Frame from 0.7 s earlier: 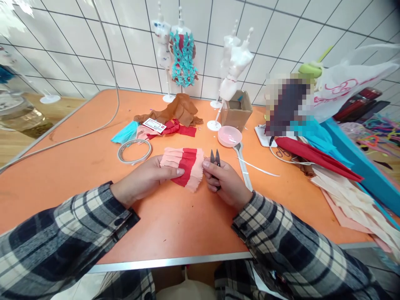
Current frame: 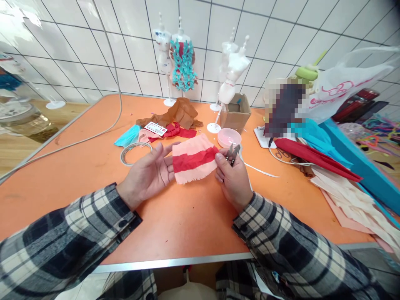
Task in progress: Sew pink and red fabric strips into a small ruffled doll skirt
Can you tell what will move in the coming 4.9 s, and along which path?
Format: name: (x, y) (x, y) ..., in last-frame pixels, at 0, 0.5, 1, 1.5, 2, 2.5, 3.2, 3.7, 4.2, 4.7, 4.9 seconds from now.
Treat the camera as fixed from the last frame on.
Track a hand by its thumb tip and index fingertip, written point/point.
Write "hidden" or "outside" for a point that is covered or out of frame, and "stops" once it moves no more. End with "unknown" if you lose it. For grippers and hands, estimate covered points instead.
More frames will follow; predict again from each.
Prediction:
pink and red ruffled fabric piece: (195, 159) (198, 155) (195, 156) (191, 160) (188, 160) (175, 156) (171, 159) stops
black thread snips: (232, 155) (227, 162) (223, 163) (220, 164) (217, 164) (215, 170) (199, 190) stops
left hand: (168, 143)/(182, 147) (191, 173)/(203, 166) (188, 163)/(193, 164) (186, 164)/(185, 165) (187, 170)/(188, 168) (177, 161)/(177, 159) (184, 163)/(187, 164) (187, 165)/(188, 168) (187, 165)/(187, 170) (187, 164)/(188, 168) (185, 164)/(186, 164)
right hand: (215, 154)/(220, 156) (209, 158)/(215, 159) (204, 162)/(212, 162) (202, 162)/(209, 164) (198, 167)/(206, 165) (215, 153)/(207, 167) (190, 175)/(191, 188) stops

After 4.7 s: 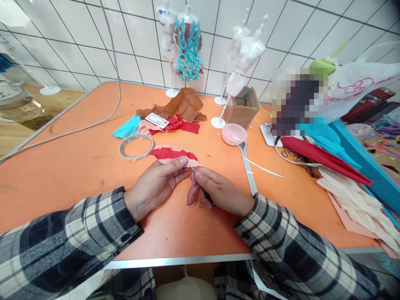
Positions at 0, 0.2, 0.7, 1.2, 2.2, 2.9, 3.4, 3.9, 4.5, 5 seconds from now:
black thread snips: (202, 187) (202, 187) (202, 187) (195, 178) (201, 170) stops
right hand: (192, 171)/(196, 186) (191, 171)/(196, 186) (192, 172)/(196, 186) (189, 179)/(195, 190) (194, 174)/(200, 175) (195, 174)/(194, 168) (195, 174)/(192, 166) (195, 174)/(195, 170) (195, 176)/(191, 166) (193, 176)/(192, 165)

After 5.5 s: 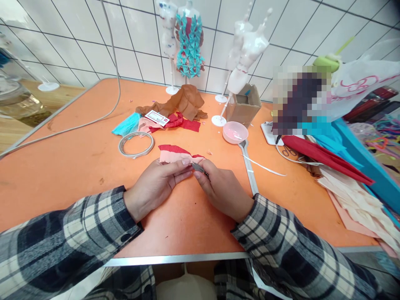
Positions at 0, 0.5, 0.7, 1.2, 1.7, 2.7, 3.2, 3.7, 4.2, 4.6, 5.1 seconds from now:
black thread snips: (200, 168) (200, 169) (200, 168) (200, 168) (207, 184) (201, 184) (201, 183) (201, 182) (201, 182) (201, 182) (199, 179)
right hand: (195, 174)/(192, 167) (194, 173)/(191, 165) (195, 173)/(193, 167) (195, 173)/(192, 167) (199, 164)/(198, 182) (194, 165)/(191, 179) (193, 167)/(195, 181) (193, 167)/(195, 180) (194, 166)/(195, 181) (193, 166)/(194, 180) (192, 169)/(194, 182)

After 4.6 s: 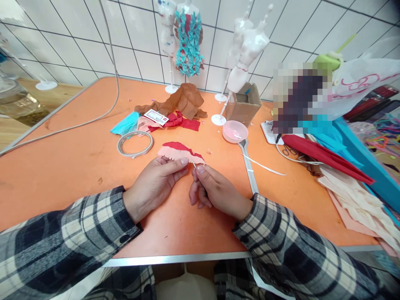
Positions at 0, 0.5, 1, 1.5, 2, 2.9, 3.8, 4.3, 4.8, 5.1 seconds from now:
pink and red ruffled fabric piece: (181, 152) (181, 151) (179, 151) (176, 152) (174, 154) (174, 155) (173, 153) (173, 153) (175, 154) (178, 151)
black thread snips: (201, 182) (199, 178) (192, 176) (209, 170) (207, 171) (205, 171) (202, 169) (201, 184) stops
left hand: (192, 160)/(188, 162) (192, 160)/(187, 161) (189, 158)/(184, 160) (189, 159)/(187, 158) (192, 160)/(194, 162) (193, 162)/(196, 161) (186, 156)/(189, 157) (187, 157)/(189, 161) (191, 160)/(189, 167) (192, 161)/(187, 160)
right hand: (193, 166)/(194, 179) (191, 168)/(194, 182) (183, 177)/(194, 192) (198, 173)/(204, 167) (195, 175)/(195, 162) (197, 172)/(195, 167) (200, 173)/(196, 166) (192, 172)/(192, 177) (188, 172)/(190, 175) (189, 171)/(190, 174)

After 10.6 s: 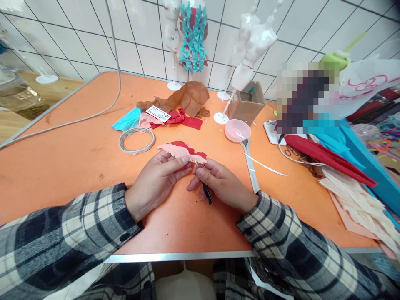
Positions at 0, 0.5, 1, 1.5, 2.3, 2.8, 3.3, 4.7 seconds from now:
right hand: (192, 168)/(190, 171) (191, 170)/(191, 174) (190, 171)/(191, 174) (190, 169)/(191, 174) (187, 176)/(192, 177) (188, 174)/(195, 180) (190, 170)/(191, 173) (190, 170)/(192, 174)

